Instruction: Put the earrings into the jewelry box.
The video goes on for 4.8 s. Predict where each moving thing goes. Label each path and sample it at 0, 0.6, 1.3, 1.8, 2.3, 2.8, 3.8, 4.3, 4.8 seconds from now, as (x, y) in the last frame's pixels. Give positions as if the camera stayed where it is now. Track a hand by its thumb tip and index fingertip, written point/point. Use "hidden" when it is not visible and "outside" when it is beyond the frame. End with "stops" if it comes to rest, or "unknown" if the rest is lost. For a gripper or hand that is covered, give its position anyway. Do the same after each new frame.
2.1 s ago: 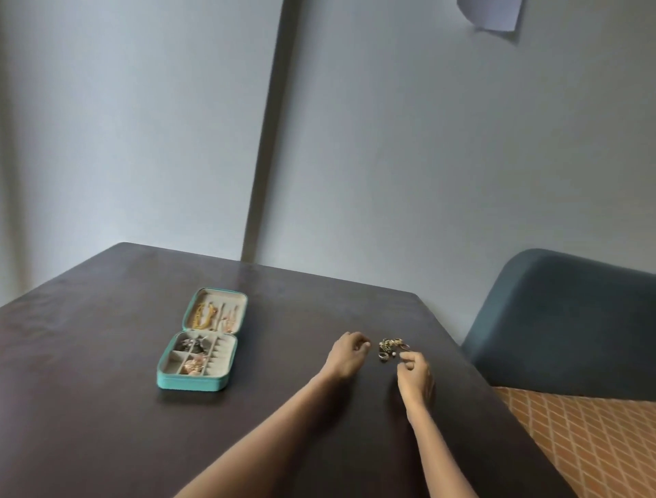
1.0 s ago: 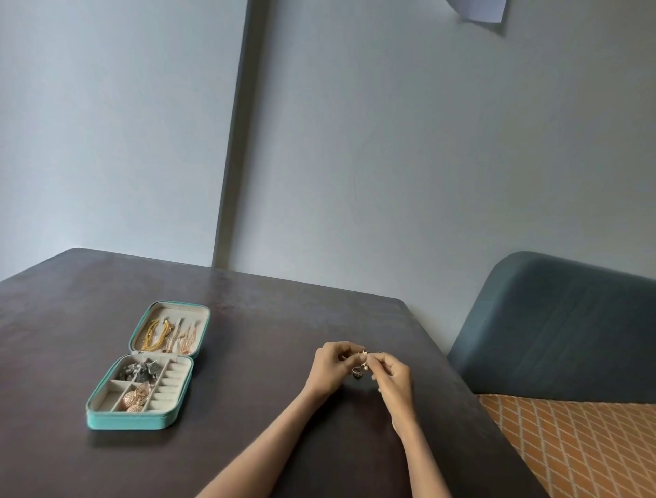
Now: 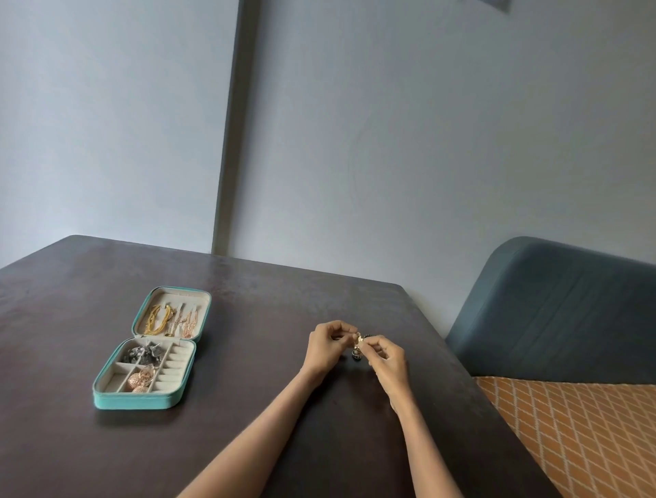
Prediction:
dark green and gold earring: hidden hidden hidden (353, 334) (351, 331) (328, 309) (258, 316) (205, 315) (122, 336)
dark green and gold earring: (371, 343) (371, 343) (371, 343) (371, 343) (364, 328) (348, 307) (270, 301) (218, 304) (135, 323)
left hand: (353, 337)/(357, 336) (356, 342)/(360, 336) (363, 343)/(366, 337) (351, 330)/(354, 324) (349, 331)/(353, 326) (321, 309)/(324, 302) (265, 303)/(270, 304) (223, 305)/(221, 307) (128, 334)/(137, 328)
right hand: (359, 346)/(357, 348) (359, 348)/(363, 349) (365, 342)/(360, 346) (373, 336)/(371, 334) (361, 328)/(364, 329) (349, 312)/(348, 301) (267, 308)/(266, 295) (225, 313)/(220, 302) (148, 332)/(142, 323)

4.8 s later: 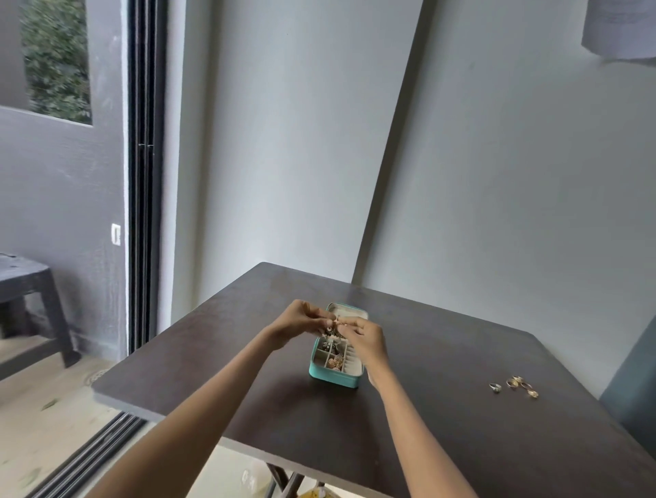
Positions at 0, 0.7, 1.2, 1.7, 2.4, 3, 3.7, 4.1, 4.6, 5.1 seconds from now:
dark green and gold earring: (329, 330) (330, 345) (325, 352) (320, 359) stops
dark green and gold earring: (336, 322) (334, 343) (328, 352) (322, 360) stops
gold ring with pale stone: (495, 388) (495, 388) (495, 388) (495, 388) (495, 388) (495, 388) (495, 388) (495, 388) (494, 381) (456, 349)
left hand: (329, 329)/(331, 327) (320, 350)/(317, 344) (322, 323)/(316, 337) (334, 313)/(327, 332) (334, 330)/(319, 338) (323, 320)/(315, 332) (446, 371)/(450, 363) (484, 385)/(491, 379) (497, 379)/(494, 378) (455, 349)/(455, 351)
right hand: (338, 331)/(337, 324) (332, 343)/(333, 337) (318, 341)/(320, 344) (342, 335)/(336, 336) (335, 348)/(324, 343) (338, 350)/(324, 343) (470, 377)/(466, 372) (505, 394)/(498, 384) (501, 381)/(495, 381) (459, 355)/(456, 348)

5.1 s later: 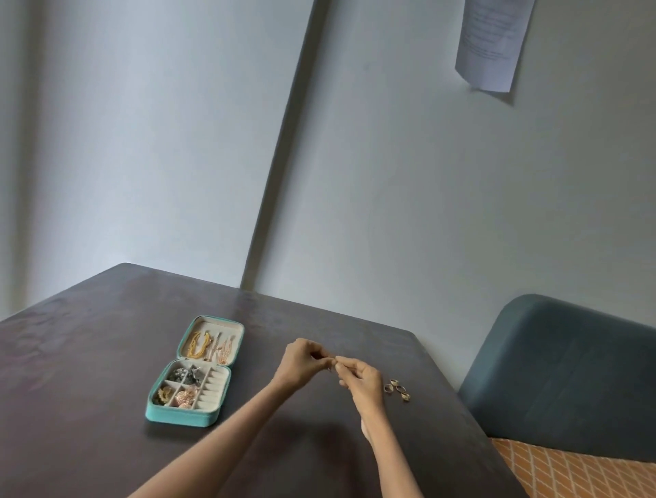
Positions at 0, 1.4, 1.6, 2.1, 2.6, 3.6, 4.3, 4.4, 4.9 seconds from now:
gold ring with pale stone: (334, 361) (223, 370) (223, 372) (217, 375) stops
gold ring: (388, 389) (388, 389) (388, 389) (388, 389) (388, 389) (376, 379) (305, 357) (281, 355) (216, 373)
left hand: (334, 362)/(333, 363) (214, 369)/(223, 366) (216, 366)/(226, 365) (200, 360)/(221, 366) (298, 373)/(304, 365) (376, 385)/(373, 377) (298, 360)/(303, 345) (278, 358)/(283, 346) (213, 371)/(218, 365)
right hand: (338, 368)/(334, 361) (242, 376)/(227, 374) (250, 379)/(229, 376) (256, 378)/(229, 373) (320, 383)/(313, 371) (381, 378)/(379, 379) (303, 365)/(308, 356) (280, 364)/(284, 355) (215, 377)/(217, 372)

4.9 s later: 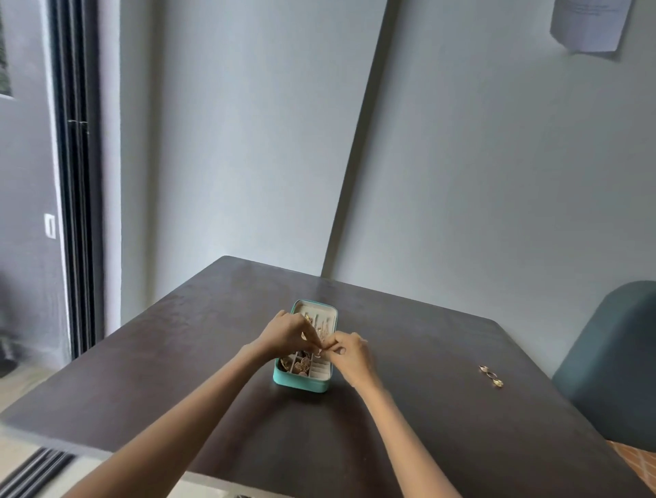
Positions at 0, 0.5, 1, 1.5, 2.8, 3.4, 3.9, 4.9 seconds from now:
gold ring: (484, 369) (484, 369) (484, 369) (484, 369) (475, 357) (411, 344) (327, 344) (325, 359)
left hand: (319, 347)/(322, 342) (325, 346)/(330, 343) (325, 333)/(325, 323) (333, 336)/(329, 322) (464, 357)/(471, 350) (408, 346)/(405, 348) (313, 346)/(321, 341) (318, 355)/(325, 339)
right hand: (321, 352)/(322, 348) (345, 345)/(327, 347) (350, 344)/(329, 346) (357, 346)/(334, 344) (478, 357)/(476, 362) (408, 349)/(408, 342) (328, 351)/(324, 341) (356, 362)/(327, 362)

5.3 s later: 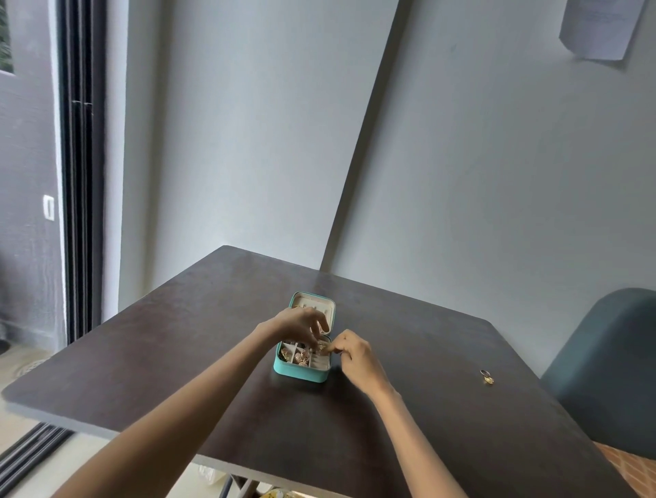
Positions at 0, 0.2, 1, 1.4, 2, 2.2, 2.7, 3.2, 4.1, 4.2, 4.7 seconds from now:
gold ring with round top: (488, 381) (488, 381) (492, 380) (473, 367) (392, 329) (351, 330) (320, 352) stops
left hand: (316, 345)/(325, 332) (345, 323)/(348, 321) (454, 361)/(466, 360) (468, 363)/(473, 361) (392, 333)/(391, 321) (346, 336)/(351, 319) (316, 352)/(323, 345) (312, 338)/(328, 334) (325, 356)/(321, 346) (324, 356)/(321, 345) (323, 339)/(328, 326)
right hand: (351, 353)/(324, 354) (371, 341)/(351, 333) (493, 385)/(489, 384) (473, 365)/(466, 366) (394, 334)/(393, 329) (355, 334)/(352, 327) (322, 356)/(319, 346) (345, 355)/(326, 354) stops

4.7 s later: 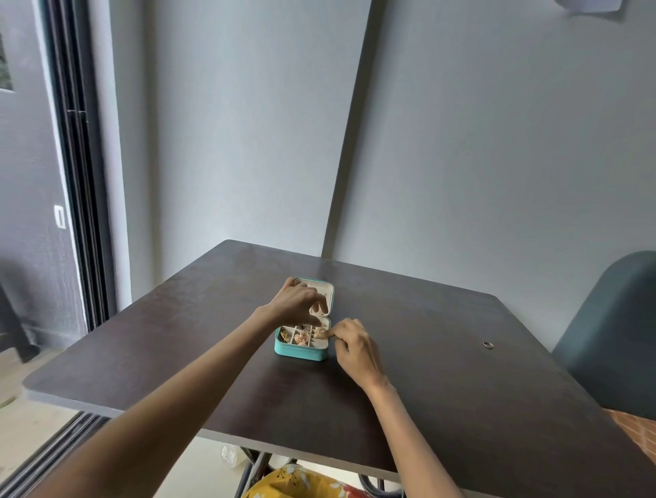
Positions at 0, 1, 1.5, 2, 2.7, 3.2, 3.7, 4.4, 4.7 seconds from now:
thin metal ring: (488, 345) (488, 345) (488, 345) (474, 335) (390, 321) (317, 328) (317, 334) stops
left hand: (322, 320)/(327, 307) (388, 319)/(391, 311) (467, 338)/(476, 331) (461, 336)/(467, 330) (387, 327)/(385, 325) (313, 328)/(321, 318) (319, 327)/(325, 316) stops
right hand: (341, 334)/(326, 337) (391, 331)/(385, 325) (502, 352)/(498, 342) (476, 339)/(473, 342) (394, 327)/(393, 321) (323, 332)/(321, 326) (321, 337)/(317, 333) (339, 339)/(321, 338) (346, 340)/(324, 334)

